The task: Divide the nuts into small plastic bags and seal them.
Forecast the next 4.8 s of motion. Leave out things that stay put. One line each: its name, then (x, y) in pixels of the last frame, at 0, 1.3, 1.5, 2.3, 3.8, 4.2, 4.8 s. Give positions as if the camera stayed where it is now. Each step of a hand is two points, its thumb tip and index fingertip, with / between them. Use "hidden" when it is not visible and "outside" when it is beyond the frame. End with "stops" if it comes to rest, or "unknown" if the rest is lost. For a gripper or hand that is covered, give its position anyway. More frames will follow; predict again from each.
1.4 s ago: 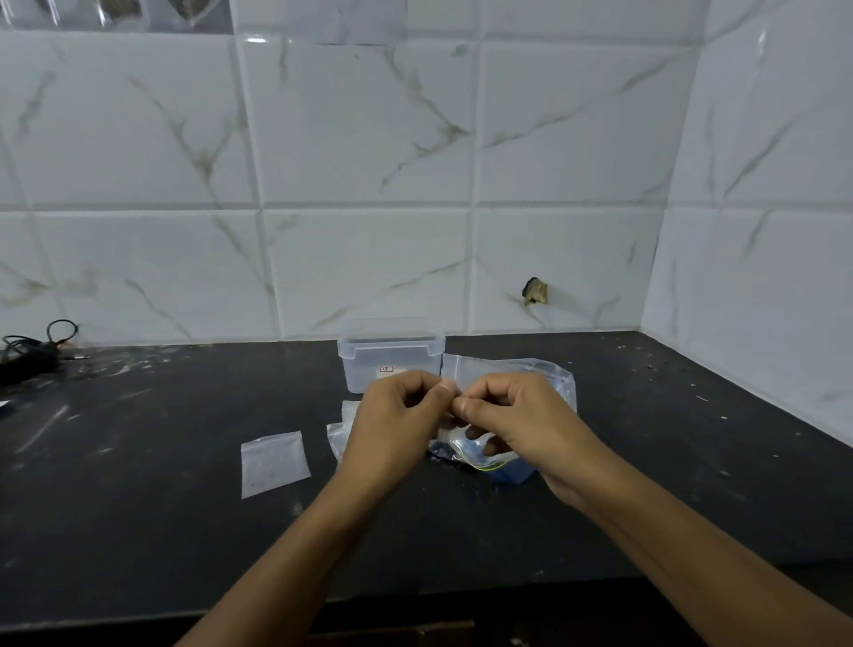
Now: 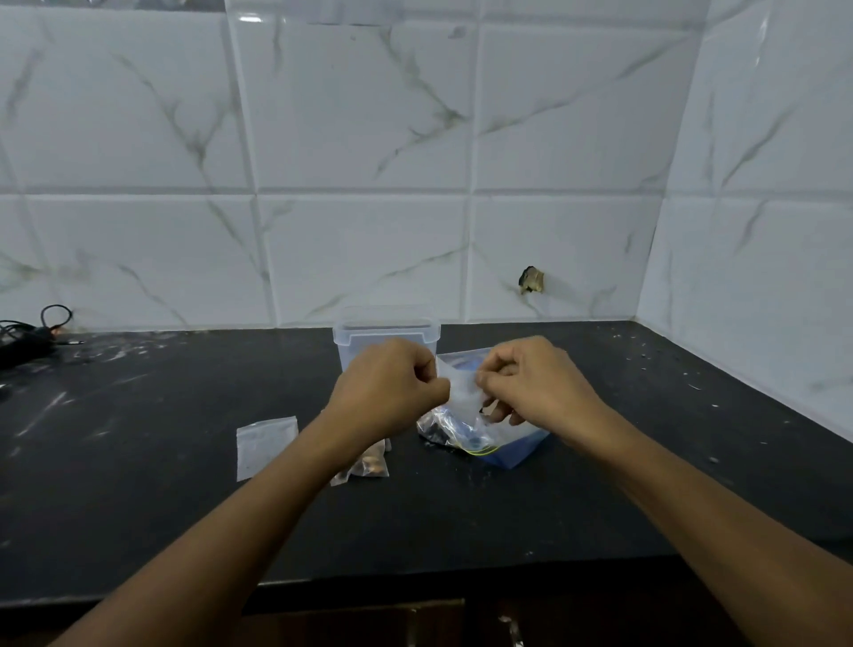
small clear zip bag: (457, 394) (456, 420) (457, 419) (454, 407) (450, 388) (447, 403) (445, 417)
small wooden spoon: hidden (525, 397) (505, 406) (526, 390) (531, 337) (515, 392) (493, 404)
left hand: (444, 380)/(427, 392) (496, 437)/(466, 398) (497, 437)/(472, 401) (495, 423)/(458, 385) (483, 383)/(443, 364) (479, 412)/(450, 385) (481, 431)/(448, 407)
right hand: (481, 377)/(477, 386) (557, 371)/(547, 381) (515, 392)/(510, 401) (548, 386)/(538, 393) (557, 312)/(551, 322) (529, 384)/(531, 405) (506, 397)/(500, 407)

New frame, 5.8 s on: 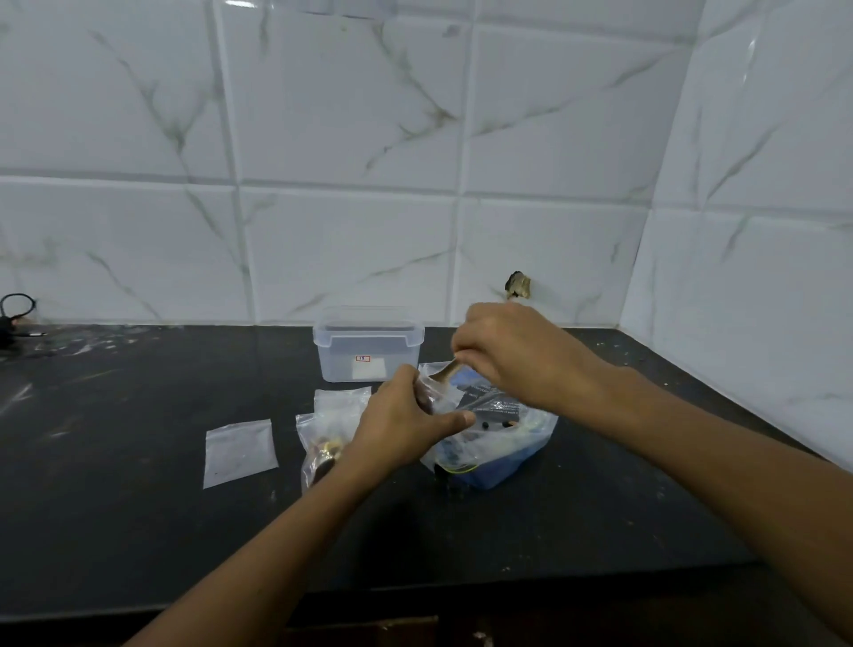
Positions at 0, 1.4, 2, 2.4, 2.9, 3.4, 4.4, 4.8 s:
small clear zip bag: (439, 412) (410, 425) (422, 408) (441, 411) (415, 400) (409, 397) (337, 457) (333, 465)
small wooden spoon: (450, 370) (465, 419) (504, 375) (462, 373) (509, 371) (486, 430) stops
left hand: (473, 413)/(430, 397) (446, 436)/(419, 418) (454, 424)/(412, 398) (473, 421)/(428, 406) (445, 395)/(403, 389) (439, 394)/(401, 381) (325, 413)/(338, 421) (318, 422)/(327, 432)
right hand: (458, 353)/(461, 360) (480, 415)/(466, 420) (533, 371)/(523, 379) (476, 347)/(473, 362) (533, 351)/(524, 366) (423, 377)/(432, 380) (345, 408)/(344, 413) (345, 424)/(344, 427)

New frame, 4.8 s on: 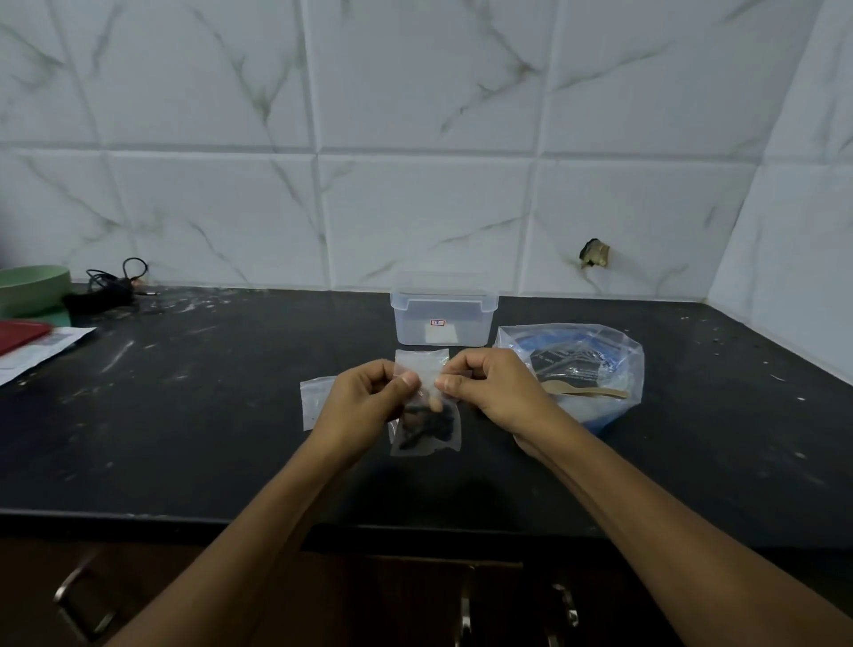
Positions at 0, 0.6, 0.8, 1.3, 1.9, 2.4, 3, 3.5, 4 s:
small clear zip bag: (425, 416) (426, 419) (435, 422) (438, 426) (434, 420) (428, 413) (430, 402) (431, 406) (454, 421)
small clear zip bag: (317, 402) (317, 402) (317, 402) (317, 402) (317, 402) (317, 402) (317, 402) (330, 398) (354, 373)
left hand: (410, 375)/(418, 385) (407, 377)/(410, 389) (415, 385)/(420, 388) (406, 385)/(413, 403) (403, 390)/(413, 390) (430, 436)/(408, 429) (394, 404)/(387, 414) (332, 398)/(296, 403) (333, 372)/(333, 346)
right hand: (435, 378)/(435, 381) (439, 386)/(433, 388) (442, 386)/(437, 389) (444, 395)/(438, 394) (429, 441)/(437, 413) (418, 444)/(446, 388) (427, 431)/(435, 365) (426, 420)/(423, 402) (431, 406)/(428, 388)

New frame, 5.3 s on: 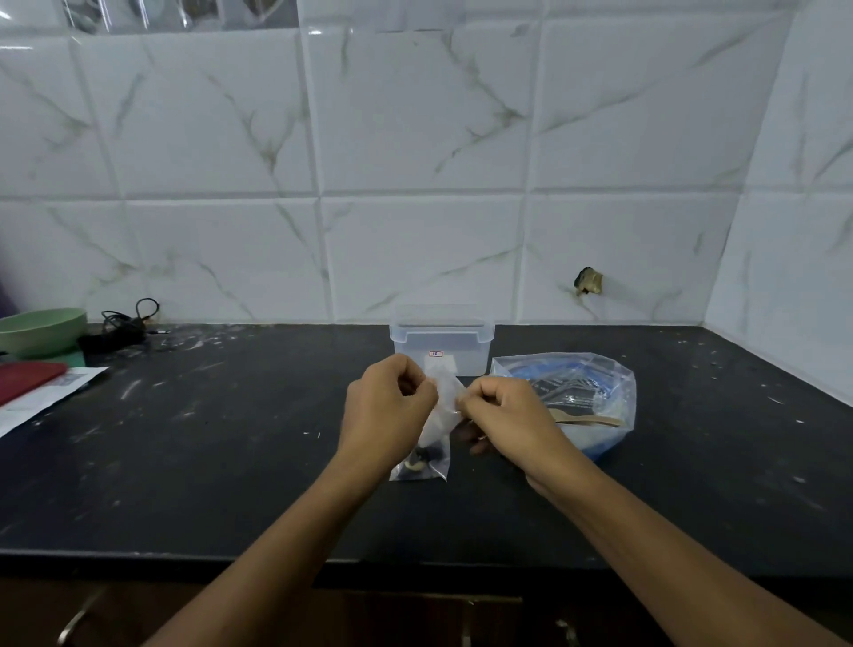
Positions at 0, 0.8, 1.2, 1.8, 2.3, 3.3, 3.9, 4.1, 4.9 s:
small clear zip bag: (441, 406) (468, 396) (441, 399) (507, 415) (509, 415) (504, 401) (517, 409) (517, 410) (509, 406)
small wooden spoon: (581, 419) (581, 419) (581, 419) (566, 412) (545, 414) (585, 387) (562, 374) (544, 368) (521, 353)
left hand: (425, 380)/(426, 391) (498, 431)/(461, 347) (482, 423)/(440, 365) (548, 418)/(513, 388) (537, 421)/(519, 399) (531, 409)/(495, 374) (545, 427)/(495, 390) (544, 428)/(494, 385) (530, 391)/(500, 376)
right hand: (460, 398)/(455, 414) (478, 374)/(481, 390) (564, 382)/(580, 400) (588, 402)/(579, 408) (566, 410)/(548, 417) (620, 383)/(610, 394) (595, 352)/(586, 368) (566, 336)/(559, 357) (529, 320)/(521, 329)

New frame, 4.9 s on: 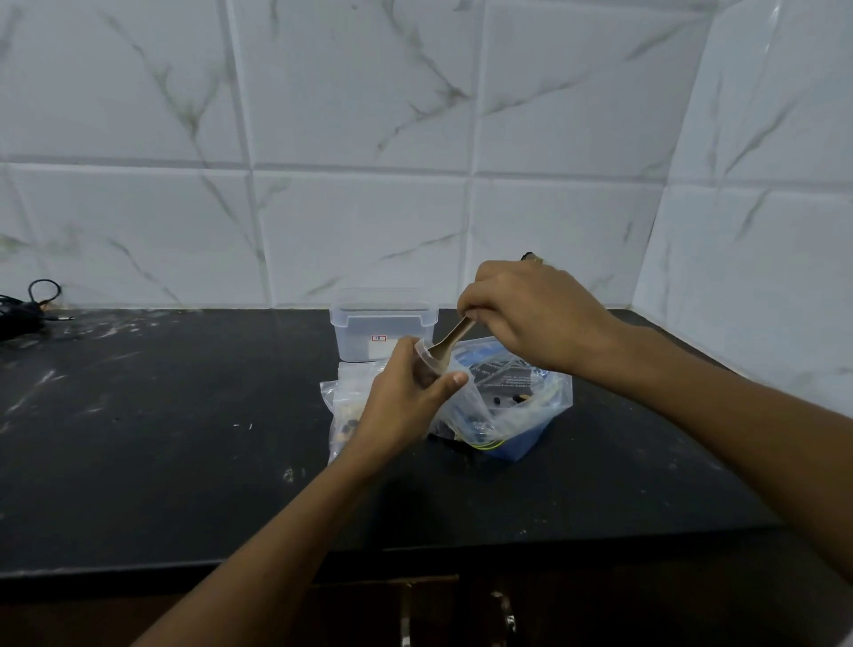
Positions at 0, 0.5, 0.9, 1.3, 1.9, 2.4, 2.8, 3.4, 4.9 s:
small clear zip bag: (444, 388) (432, 386) (441, 396) (448, 387) (459, 370) (458, 366) (456, 356) (438, 406) (441, 414)
small wooden spoon: (456, 335) (444, 340) (474, 315) (487, 308) (558, 329) (586, 362) (570, 374) (535, 341) (520, 364)
left hand: (468, 373)/(438, 359) (469, 372)/(425, 360) (444, 383)/(450, 348) (425, 356)/(451, 372) (439, 334)/(465, 351) (467, 359)/(440, 328) (485, 363)/(441, 322) (463, 400)/(439, 360) (467, 399)/(446, 372)
right hand: (464, 301)/(457, 310) (461, 305)/(450, 321) (486, 278)/(473, 289) (504, 274)/(491, 282) (508, 264)/(489, 267) (470, 329)/(484, 343) (465, 331)/(475, 343) (532, 299)/(522, 302) (543, 356)/(538, 356)

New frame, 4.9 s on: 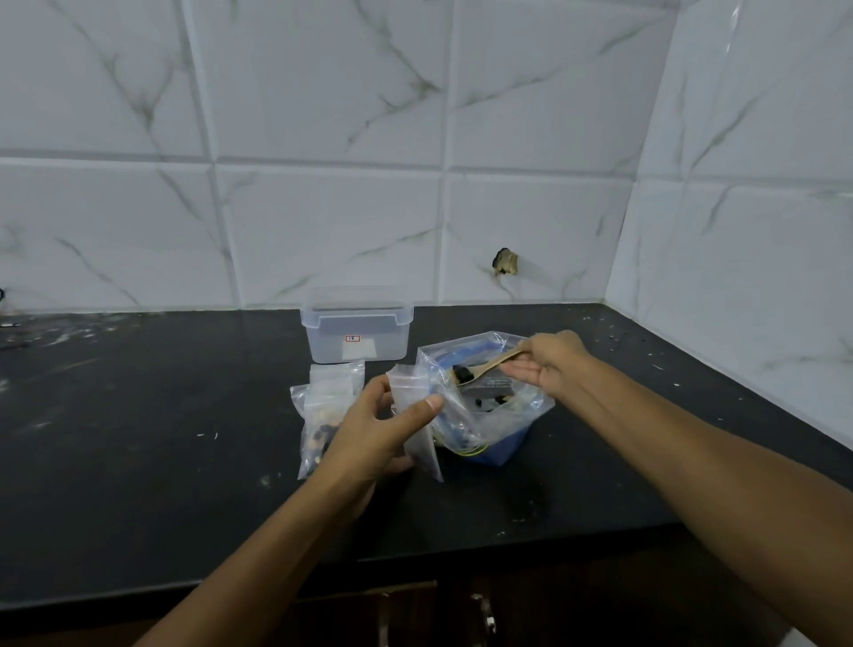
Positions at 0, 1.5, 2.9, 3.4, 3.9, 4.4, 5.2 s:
small clear zip bag: (416, 418) (421, 420) (423, 410) (435, 403) (419, 395) (415, 395) (399, 420)
small wooden spoon: (496, 362) (521, 356) (517, 340) (464, 332) (500, 301) (507, 403) hidden
left hand: (442, 401)/(421, 373) (450, 406)/(419, 385) (449, 404)/(417, 378) (464, 391)/(428, 375) (447, 382)/(406, 357) (446, 388)/(405, 360) (371, 391)/(388, 390)
right hand: (519, 353)/(514, 353) (546, 322)/(540, 328) (552, 332)/(546, 334) (479, 298)/(477, 304) (530, 266)/(528, 271) (527, 357)/(535, 377) (421, 395)/(417, 405)

